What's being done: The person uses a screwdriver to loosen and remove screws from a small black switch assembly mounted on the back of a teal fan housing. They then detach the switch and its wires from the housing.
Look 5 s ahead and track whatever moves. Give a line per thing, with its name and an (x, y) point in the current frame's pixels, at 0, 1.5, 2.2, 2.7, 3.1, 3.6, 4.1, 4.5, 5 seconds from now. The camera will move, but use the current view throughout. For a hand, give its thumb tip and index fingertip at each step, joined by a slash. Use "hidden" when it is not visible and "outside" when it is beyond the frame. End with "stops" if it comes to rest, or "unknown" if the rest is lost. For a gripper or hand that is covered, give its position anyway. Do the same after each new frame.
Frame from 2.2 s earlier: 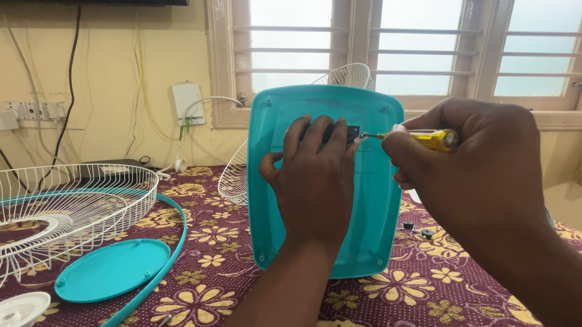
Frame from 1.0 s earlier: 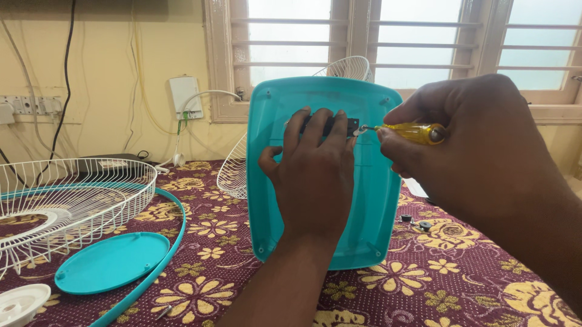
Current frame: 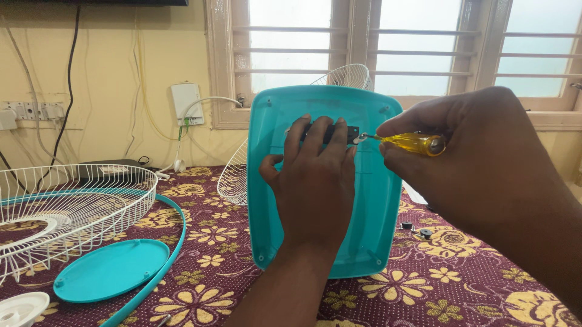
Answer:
yellow screwdriver: (409, 142) (418, 140) (412, 141) (408, 144) (411, 140) (433, 113) (433, 143) (412, 142) (429, 143)
left hand: (353, 153)/(344, 125) (351, 155)/(342, 123) (349, 157)/(341, 123) (344, 157)/(342, 123) stops
right hand: (383, 153)/(390, 135) (395, 137)/(415, 134) (391, 145)/(401, 140) (389, 158)/(394, 143) (401, 158)/(386, 143) (424, 132)/(413, 125) (409, 131)/(415, 140) (418, 126)/(422, 140) (397, 122)/(407, 135)

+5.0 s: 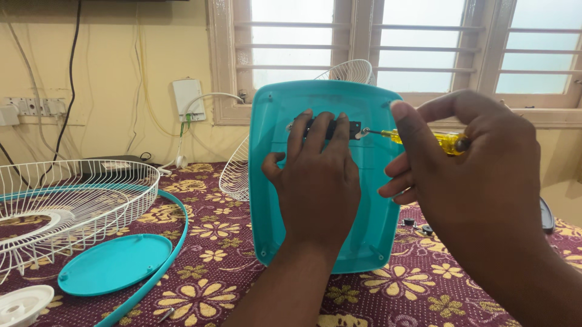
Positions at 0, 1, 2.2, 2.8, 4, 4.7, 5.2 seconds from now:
yellow screwdriver: (433, 140) (420, 138) (422, 138) (418, 132) (425, 133) (422, 135) (420, 134)
right hand: (400, 119)/(410, 132) (396, 153)/(401, 146) (394, 136)/(407, 133) (397, 143)/(396, 137) (402, 130)/(410, 130) (398, 137)/(412, 133) (394, 147)/(402, 127)

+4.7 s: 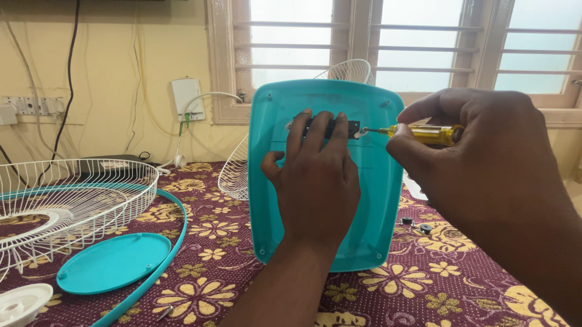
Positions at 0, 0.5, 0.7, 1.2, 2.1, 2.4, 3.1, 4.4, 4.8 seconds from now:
left hand: (342, 156)/(339, 117) (342, 157)/(340, 119) (343, 157)/(341, 119) (341, 155)/(341, 118) (347, 153)/(341, 117) (351, 155)/(341, 115) (364, 146)/(359, 127) (362, 140)/(354, 126) (363, 139)/(355, 124)
right hand: (397, 135)/(410, 132) (393, 145)/(400, 126) (392, 147)/(397, 129) (408, 116)/(417, 121) (397, 135)/(414, 130) (394, 141)/(413, 130) stops

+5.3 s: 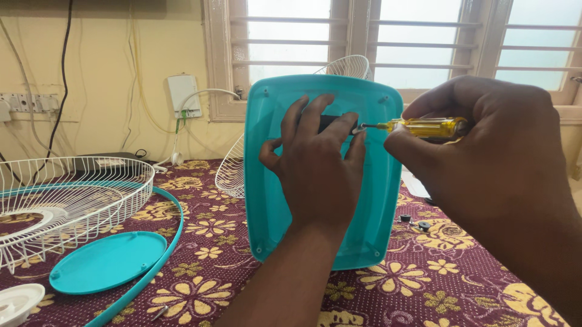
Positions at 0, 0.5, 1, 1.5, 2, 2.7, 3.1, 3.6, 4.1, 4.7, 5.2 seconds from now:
yellow screwdriver: (419, 127) (417, 129) (420, 129) (412, 129) (408, 138) (423, 131) (418, 130) (417, 130) (415, 133) (408, 139) (416, 133)
right hand: (395, 135)/(419, 121) (392, 140)/(408, 126) (397, 127)/(410, 126) (392, 140)/(397, 128) (388, 151)/(391, 134) (400, 127)/(417, 123) (395, 135)/(414, 127) (394, 138)/(411, 129) (395, 145)/(404, 135) (388, 152)/(392, 136) (396, 139)/(411, 129)

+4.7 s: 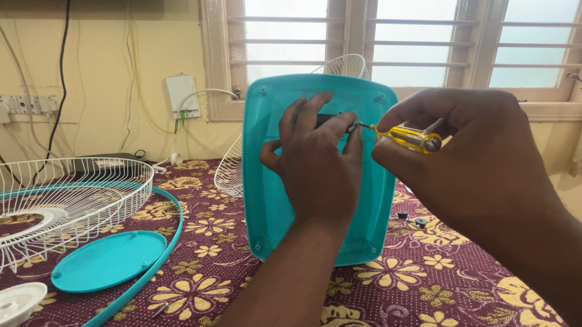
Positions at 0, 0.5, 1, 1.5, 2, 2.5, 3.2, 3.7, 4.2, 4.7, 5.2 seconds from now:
yellow screwdriver: (405, 136) (412, 130) (412, 129) (412, 132) (428, 131) (432, 127) (416, 127) (413, 129) (413, 127) (427, 125) (418, 129)
right hand: (385, 150)/(389, 134) (392, 136)/(407, 127) (391, 137)/(403, 132) (390, 142)/(399, 132) (399, 117)/(403, 126) (409, 118)/(412, 125) (392, 130)/(410, 121) (391, 138)/(403, 126) (393, 142)/(401, 122) (405, 112)/(408, 116) (398, 133)/(413, 116)

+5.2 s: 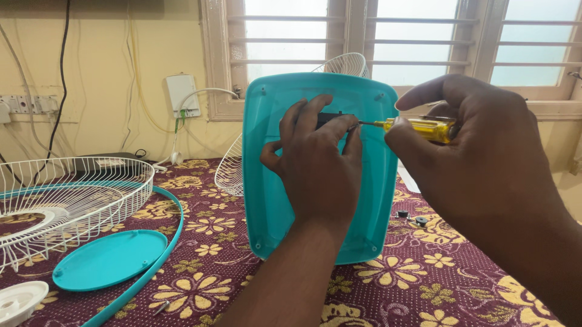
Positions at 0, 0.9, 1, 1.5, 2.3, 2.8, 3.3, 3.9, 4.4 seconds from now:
yellow screwdriver: (417, 128) (415, 122) (416, 120) (426, 120) (415, 124) (417, 126) (416, 125) (430, 128) (416, 132)
right hand: (397, 133)/(413, 115) (394, 134)/(402, 118) (397, 127)/(405, 119) (404, 115)/(412, 117) (393, 137)/(410, 121) (398, 134)/(400, 124) (399, 131)/(409, 124) (403, 117)/(408, 122) (393, 137)/(415, 123)

